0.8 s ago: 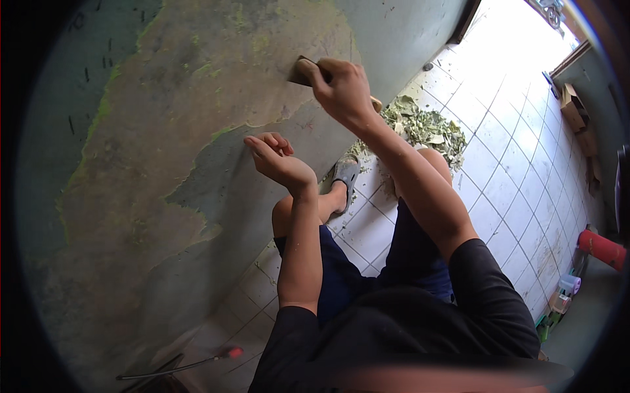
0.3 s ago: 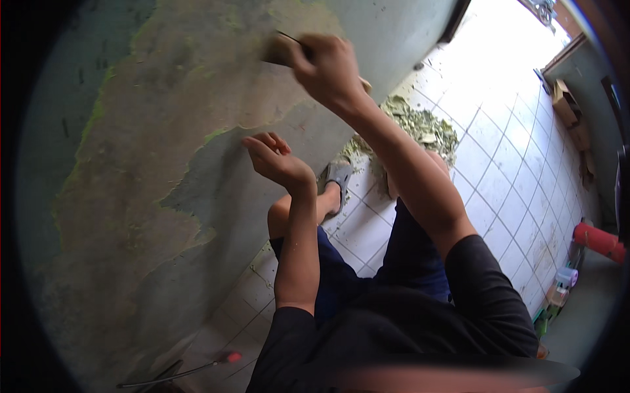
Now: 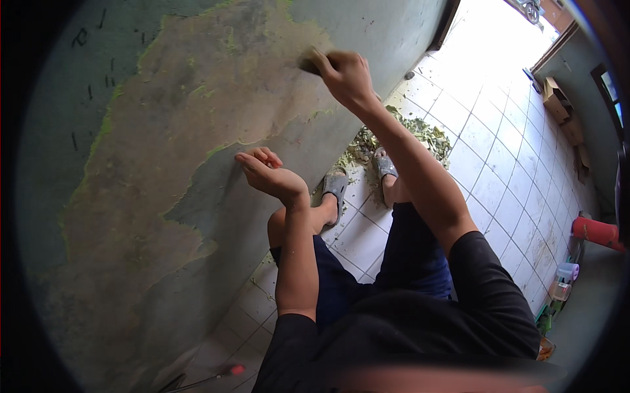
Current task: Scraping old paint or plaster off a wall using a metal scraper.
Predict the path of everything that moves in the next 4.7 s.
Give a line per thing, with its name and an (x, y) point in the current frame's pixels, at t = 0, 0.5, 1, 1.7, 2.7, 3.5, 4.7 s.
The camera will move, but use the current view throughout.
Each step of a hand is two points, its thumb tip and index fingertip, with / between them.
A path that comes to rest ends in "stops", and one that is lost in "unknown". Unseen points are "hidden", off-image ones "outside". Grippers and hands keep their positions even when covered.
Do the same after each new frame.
wooden-handled brush: (330, 72) (283, 43) (321, 69) (320, 112) (270, 130) (280, 121) (280, 90)
metal scraper: (330, 61) (270, 30) (314, 60) (309, 107) (256, 122) (263, 107) (265, 72)
left hand: (236, 154)/(265, 164) (250, 149)/(278, 157) (244, 153)/(273, 160) (234, 162)/(265, 166) (233, 175)/(266, 176) (243, 164)/(274, 167) (234, 162)/(265, 167)
right hand: (307, 52)/(317, 68) (272, 33)/(284, 44) (304, 61)/(317, 69) (306, 104)/(315, 110) (251, 121)/(264, 129) (255, 107)/(268, 117) (243, 71)/(260, 83)

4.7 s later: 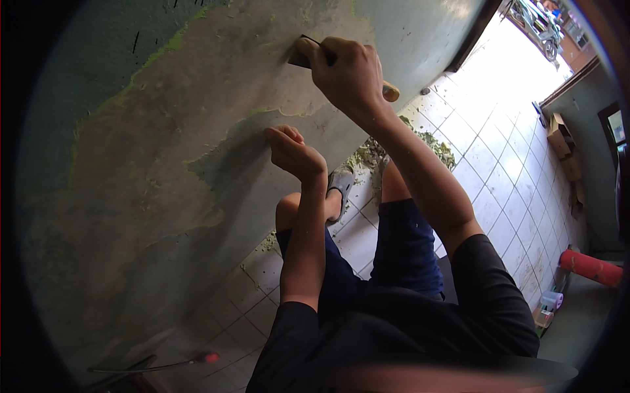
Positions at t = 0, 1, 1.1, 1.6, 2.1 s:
wooden-handled brush: (333, 69) (363, 33) (355, 27) (378, 127) (386, 132)
metal scraper: (323, 49) (356, 15) (351, 8) (377, 86) (381, 85)
left hand: (267, 129)/(294, 141) (286, 119)/(307, 133) (301, 111)/(320, 127) (378, 150)/(366, 121) (393, 122)/(394, 134)
right hand: (305, 42)/(313, 59) (332, 7)/(341, 28) outside/(340, 20) (379, 78)/(369, 86) (379, 91)/(378, 93)

